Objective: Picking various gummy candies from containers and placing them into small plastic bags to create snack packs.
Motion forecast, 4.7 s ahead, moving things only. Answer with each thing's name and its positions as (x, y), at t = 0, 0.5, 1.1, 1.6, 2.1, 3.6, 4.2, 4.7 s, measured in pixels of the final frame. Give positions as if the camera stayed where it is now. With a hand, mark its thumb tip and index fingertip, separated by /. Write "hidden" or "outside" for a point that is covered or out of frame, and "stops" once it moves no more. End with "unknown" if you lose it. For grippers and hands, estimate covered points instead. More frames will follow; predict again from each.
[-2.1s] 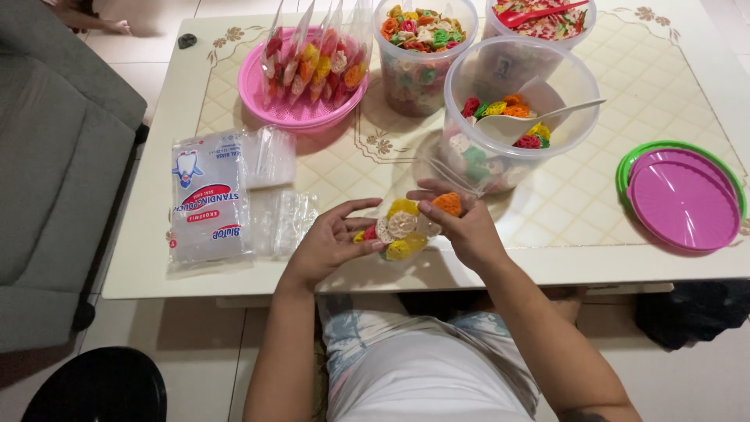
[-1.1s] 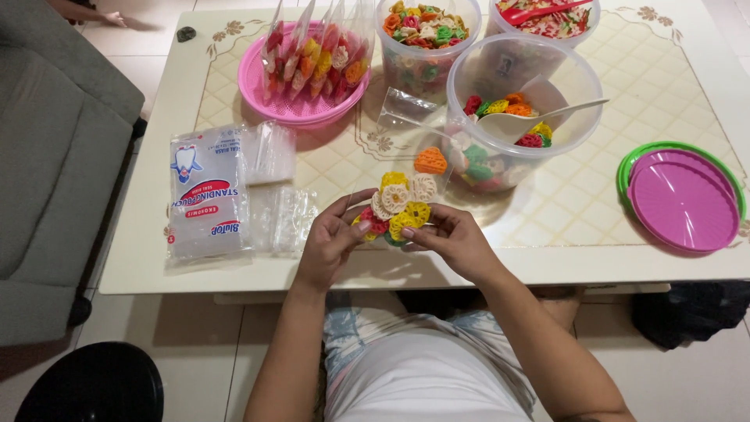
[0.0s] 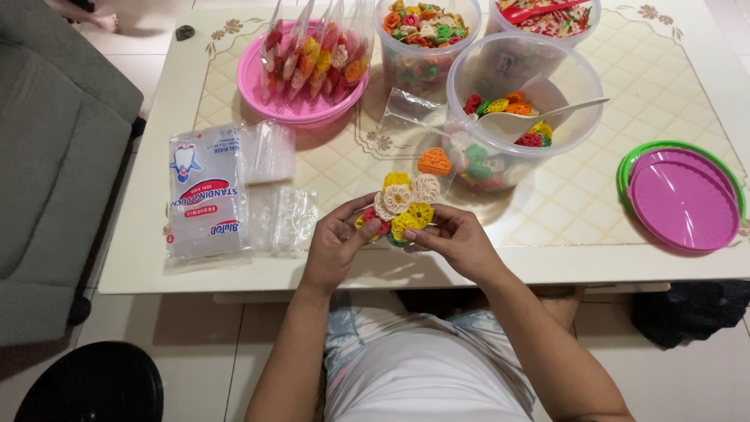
small clear plastic bag of colorful candies: (405, 203) (407, 203) (401, 210) (400, 212) (401, 217) (376, 207) stops
white plastic spoon: (527, 121) (527, 121) (527, 121) (527, 121) (527, 121) (522, 125) (514, 128) (522, 125)
left hand: (376, 225)/(376, 195) (378, 224)/(379, 195) (382, 218)/(377, 194) (381, 219)/(376, 199) (383, 226)/(379, 206) (418, 227)/(363, 158) (411, 225)/(360, 159) (408, 223)/(359, 162)
right hand: (409, 234)/(405, 216) (410, 235)/(408, 216) (403, 245)/(401, 224) (402, 247)/(401, 227) (410, 224)/(406, 231) (526, 127)/(544, 129) (510, 134)/(518, 132) (528, 125)/(541, 121)

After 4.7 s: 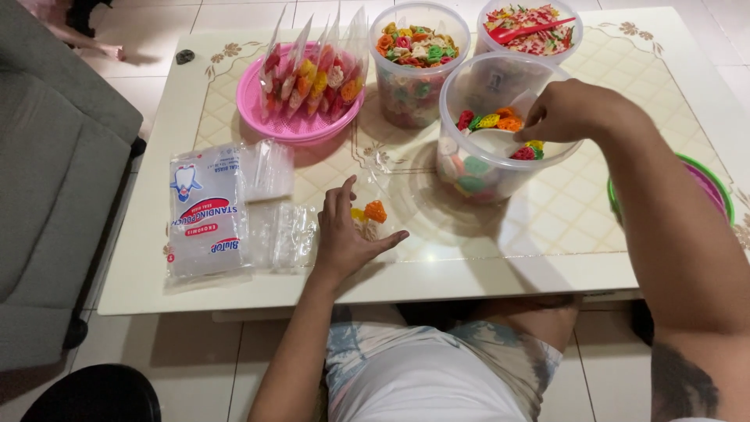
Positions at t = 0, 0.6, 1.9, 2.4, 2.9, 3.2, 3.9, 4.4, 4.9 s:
small clear plastic bag of colorful candies: (369, 220) (372, 226) (372, 229) (371, 228) (375, 229) (374, 230) (369, 228) (377, 232) (381, 234)
white plastic spoon: (511, 140) (528, 113) (523, 126) (515, 142) (513, 150) (510, 149) (502, 147) (533, 127) (458, 185)
green lattice candy: hidden (480, 121) (367, 215) (366, 215) (371, 219) (370, 219) (363, 219) (372, 223) (376, 225)
green lattice candy: hidden hidden hidden hidden hidden hidden hidden (485, 137) (407, 227)
left hand: (404, 237)/(355, 179) (405, 241)/(369, 189) (408, 249)/(363, 188) (409, 250)/(360, 185) (414, 251)/(366, 181) (414, 254)/(364, 182) (408, 250)/(357, 179) (413, 250)/(369, 180) (417, 251)/(369, 174)
right hand: (517, 139)/(529, 135) (545, 112)/(563, 118) (543, 124)/(544, 118) (528, 143)/(528, 137) (522, 153)/(523, 146) (513, 156)/(509, 148) (508, 146)/(524, 148) (551, 128)/(569, 145) (479, 188)/(485, 184)

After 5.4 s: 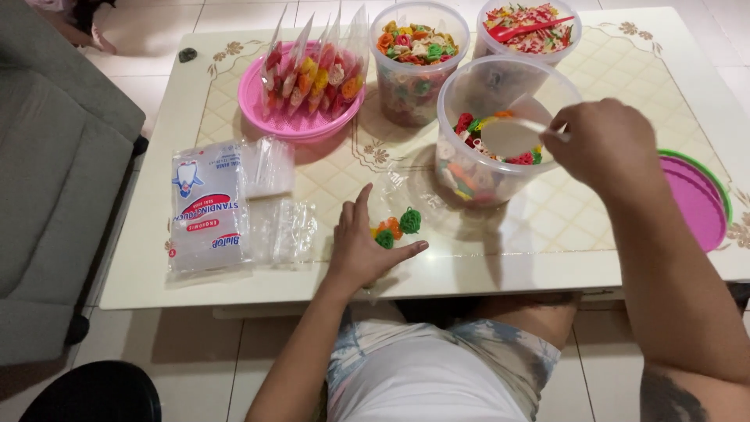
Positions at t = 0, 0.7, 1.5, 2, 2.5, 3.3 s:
small clear plastic bag of colorful candies: (386, 237) (390, 231) (393, 242) (390, 241) (393, 246) (396, 254)
white plastic spoon: (527, 132) (523, 149) stops
green lattice candy: (384, 238) (394, 224) (391, 229) (386, 228) (391, 228) (392, 242)
green lattice candy: (410, 220) (374, 195) (376, 211) (373, 210) (376, 216) (382, 226)
left hand: (423, 247)/(368, 185) (389, 208)/(373, 200) (387, 227)/(384, 197) (383, 222)/(380, 196) (393, 227)/(385, 205) (390, 208)/(392, 211)
right hand: (546, 137)/(554, 139) (402, 243)/(405, 215) (393, 257)/(395, 243) (391, 263)/(396, 250) (397, 259)/(396, 240) (392, 203)/(395, 206)

